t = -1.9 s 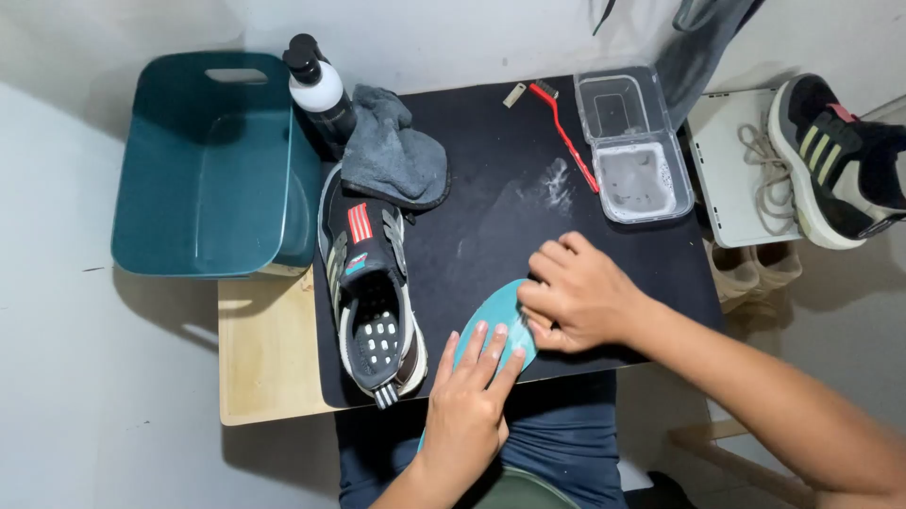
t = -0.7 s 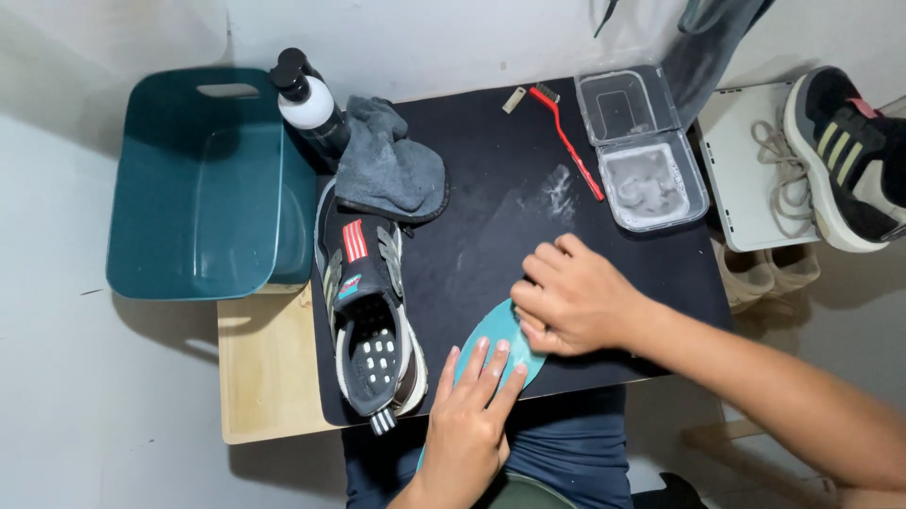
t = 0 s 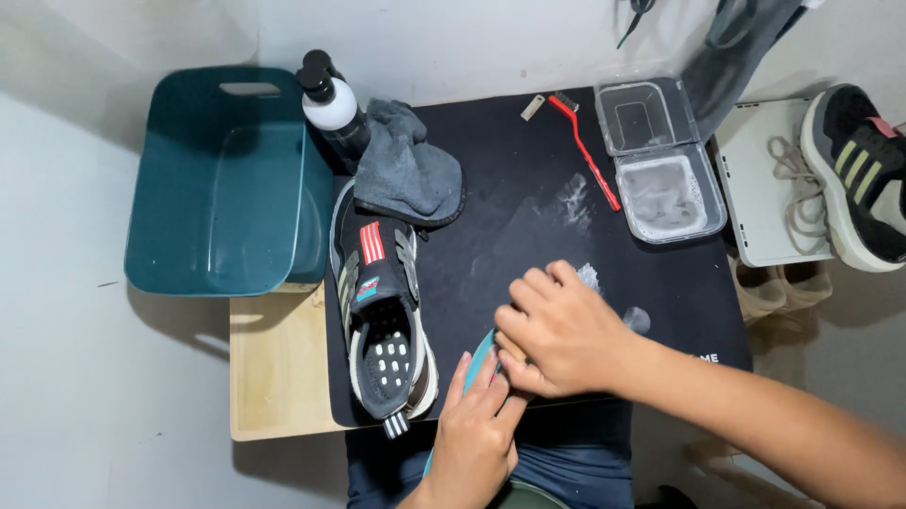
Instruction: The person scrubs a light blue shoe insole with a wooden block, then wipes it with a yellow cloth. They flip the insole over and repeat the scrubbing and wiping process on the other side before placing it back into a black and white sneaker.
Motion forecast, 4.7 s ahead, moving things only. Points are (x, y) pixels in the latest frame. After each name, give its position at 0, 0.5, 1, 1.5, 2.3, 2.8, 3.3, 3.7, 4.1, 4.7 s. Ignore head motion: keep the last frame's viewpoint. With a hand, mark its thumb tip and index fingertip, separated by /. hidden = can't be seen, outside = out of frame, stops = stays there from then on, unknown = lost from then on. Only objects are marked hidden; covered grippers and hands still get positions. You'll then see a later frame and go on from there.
light blue insole: (478, 359) (476, 366) (506, 352) (517, 354) (504, 393) (516, 395) (506, 379) (512, 371) (491, 332) (493, 331)
wooden block brush: (512, 346) (501, 346) (522, 309) (570, 306) (608, 355) (616, 324) (616, 324) (616, 324) (596, 304) (535, 307)
left hand: (505, 410)/(532, 379) (504, 414)/(534, 378) (502, 419)/(533, 381) (504, 423)/(535, 388) (507, 457)/(527, 429) (511, 480)/(537, 441) (508, 454)/(530, 423) (513, 439)/(530, 411) (516, 390)/(516, 361) (513, 387)/(518, 354)
right hand: (496, 349)/(525, 332) (487, 348)/(509, 328) (507, 313)/(537, 300) (558, 304)/(590, 301) (578, 388)/(591, 331) (588, 321)/(582, 360) (543, 358)/(538, 360) (576, 326)/(575, 373) (586, 322)/(606, 277) (560, 295)/(523, 287)

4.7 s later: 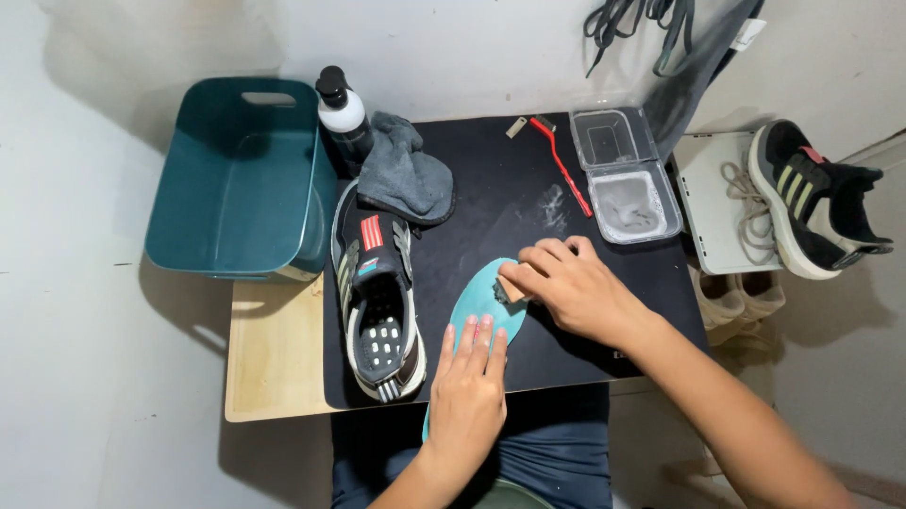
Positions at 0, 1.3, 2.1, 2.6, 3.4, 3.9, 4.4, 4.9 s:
wooden block brush: (517, 287) (513, 344) hidden hidden hidden hidden hidden hidden
left hand: (497, 361)/(502, 331) (486, 407)/(499, 359) (484, 408)/(502, 361) (486, 395)/(500, 357) stops
right hand: (539, 276)/(506, 269) (499, 343)/(514, 331) (495, 300)/(518, 290) (498, 293)/(519, 286) (512, 236)/(532, 233) (508, 244)/(528, 238) (521, 250)/(537, 241) (531, 255)/(543, 231)

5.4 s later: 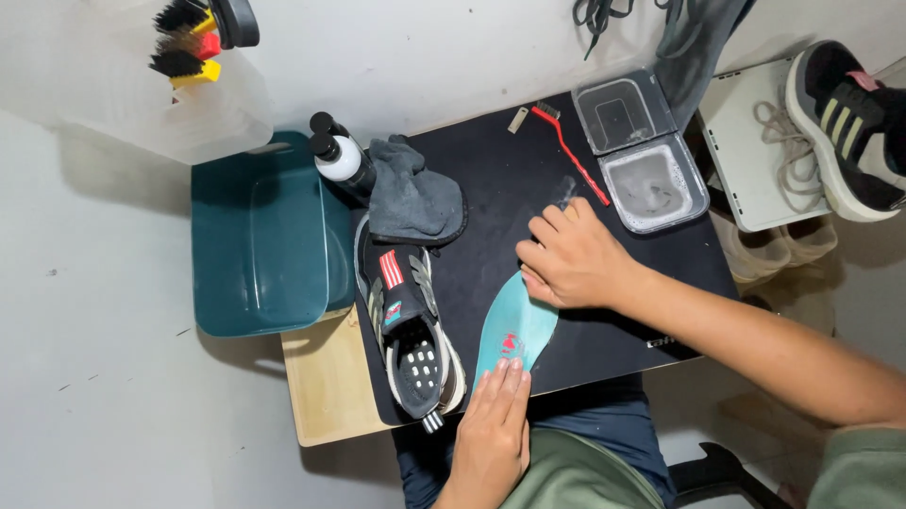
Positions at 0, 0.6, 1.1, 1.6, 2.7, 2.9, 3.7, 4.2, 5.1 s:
light blue insole: (508, 341) (507, 343) (511, 343) (510, 344) (506, 347) (481, 374) (514, 345) (516, 343) (526, 323)
wooden block brush: hidden hidden hidden hidden hidden hidden (574, 317) (580, 322) (606, 335)
left hand: (522, 409)/(528, 373) (522, 411)/(529, 375) (522, 413)/(530, 378) (514, 415)/(529, 378) (511, 419)/(526, 377) (512, 424)/(528, 377) (512, 414)/(531, 376) (518, 410)/(533, 376) (561, 378)/(549, 338)
right hand: (525, 266)/(545, 259) (521, 285)/(543, 278) (530, 269)/(553, 261) (519, 255)/(538, 247) (489, 279)/(510, 269) (481, 357)/(498, 340) (532, 321)/(580, 299) (536, 326)/(583, 306) (577, 320)/(577, 289)

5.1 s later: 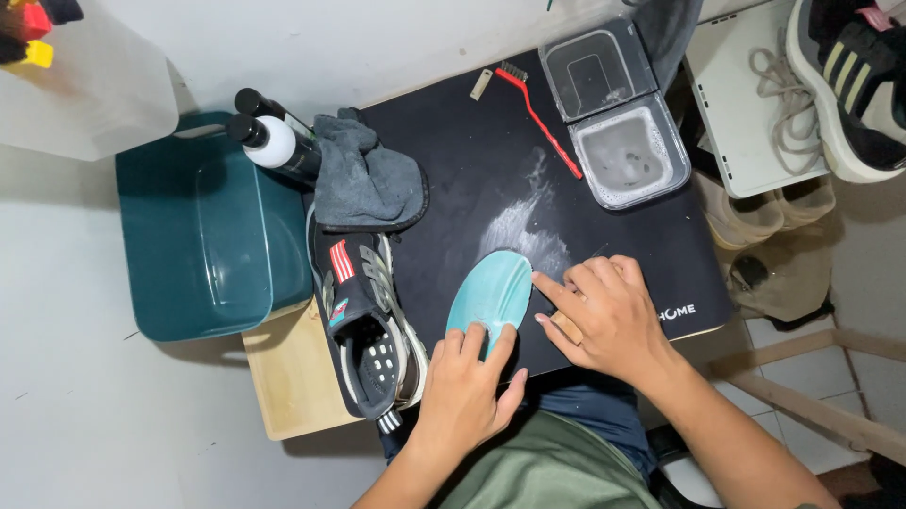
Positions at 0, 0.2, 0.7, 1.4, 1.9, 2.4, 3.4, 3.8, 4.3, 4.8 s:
light blue insole: (486, 314) (487, 306) (490, 285) (492, 299) (489, 291) (488, 326) (480, 309) (478, 313) (473, 315) (465, 311)
wooden block brush: (568, 327) (577, 325) (581, 316) (585, 315) (583, 318) (584, 315) (583, 317) (581, 315) (585, 323) (596, 303)
left hand: (524, 372)/(510, 330) (518, 357)/(518, 309) (527, 321)/(534, 266) (527, 347)/(515, 295) (541, 322)/(523, 261) (519, 375)/(500, 330) (520, 341)/(497, 292) (520, 349)/(490, 294) (518, 346)/(480, 297) (516, 329)/(475, 272)
right hand: (538, 311)/(537, 277) (545, 308)/(550, 278) (551, 304)/(565, 280) (557, 300)/(573, 282) (554, 309)/(572, 288) (556, 305)/(576, 287) (552, 313)/(573, 294) (550, 309)/(572, 293) (544, 320)/(579, 294) (532, 320)/(594, 265)

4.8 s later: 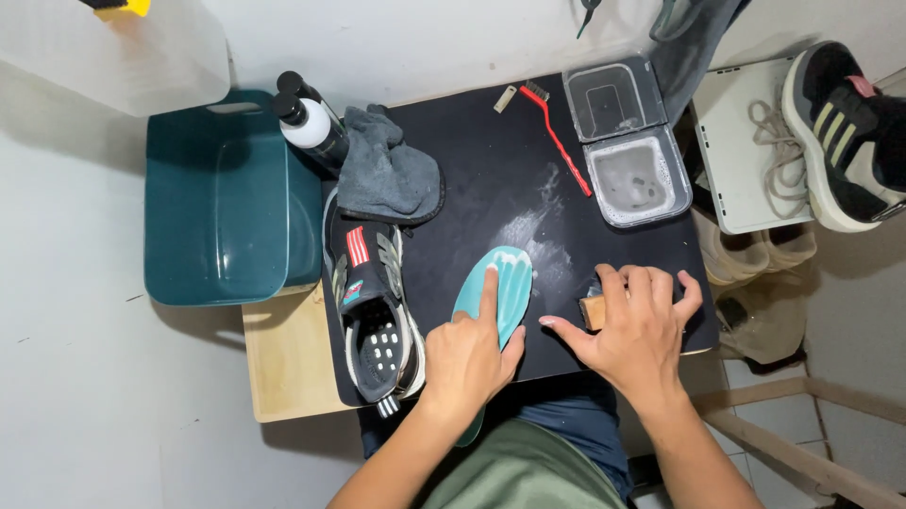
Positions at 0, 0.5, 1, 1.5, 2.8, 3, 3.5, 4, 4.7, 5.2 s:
light blue insole: (474, 305) (476, 315) (473, 312) (457, 317) (448, 343) (463, 332) (457, 348) (482, 298) (476, 314) (466, 324)
wooden block brush: (600, 310) (626, 306) stops
gray and yellow cloth: (386, 173) (386, 173) (451, 204) (484, 281) (473, 322) (481, 278) (497, 264) (491, 351) (499, 257) (499, 274)
left hand: (521, 328)/(488, 269) (511, 358)/(481, 322) (506, 360)/(474, 310) (500, 364)/(475, 355) (470, 404)/(467, 358) (470, 406)/(470, 359) (458, 438)/(451, 422) (474, 398)/(472, 378) (471, 400)/(475, 378) (463, 404)/(474, 382)
right hand: (541, 318)/(603, 271) (428, 248)/(434, 206) (467, 210)/(470, 207) (465, 300)/(464, 277) (468, 318)/(466, 308) (482, 277)/(482, 279) (489, 239)/(490, 236) (467, 344)/(461, 336) (492, 245)/(499, 244) (493, 244)/(502, 252)

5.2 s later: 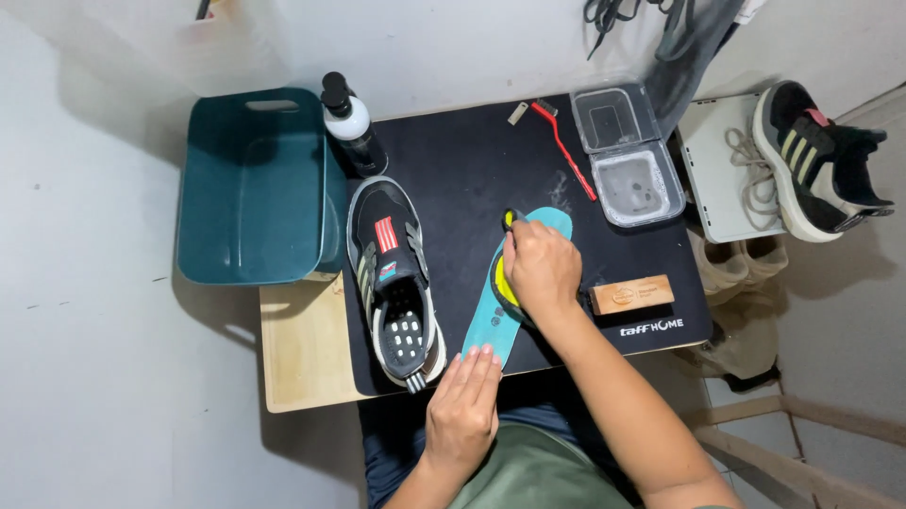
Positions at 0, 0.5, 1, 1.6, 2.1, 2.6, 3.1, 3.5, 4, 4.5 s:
light blue insole: (491, 305) (485, 321) (484, 332) (491, 325) (486, 325) (486, 323) (488, 323) (478, 325) (479, 323) (508, 270)
gray and yellow cloth: (510, 271) (512, 324) (510, 352) (515, 304) (510, 344) (518, 327) (516, 306) (503, 353) (501, 328) (562, 384)
left hand: (488, 380)/(499, 359) (479, 418)/(485, 401) (495, 411)/(495, 376) (500, 395)/(497, 351) (498, 389)/(491, 369) (499, 392)/(496, 351) (499, 393)/(499, 352) (498, 394)/(496, 402) (502, 396)/(495, 367) (536, 346)/(511, 303)
right hand: (512, 236)/(520, 244) (511, 282)/(514, 279) (509, 324)/(512, 319) (530, 262)/(536, 272) (524, 311)/(526, 308) (531, 288)/(536, 292) (531, 263)/(536, 268) (502, 323)/(505, 325) (503, 295)/(503, 291) (560, 354)/(559, 349)

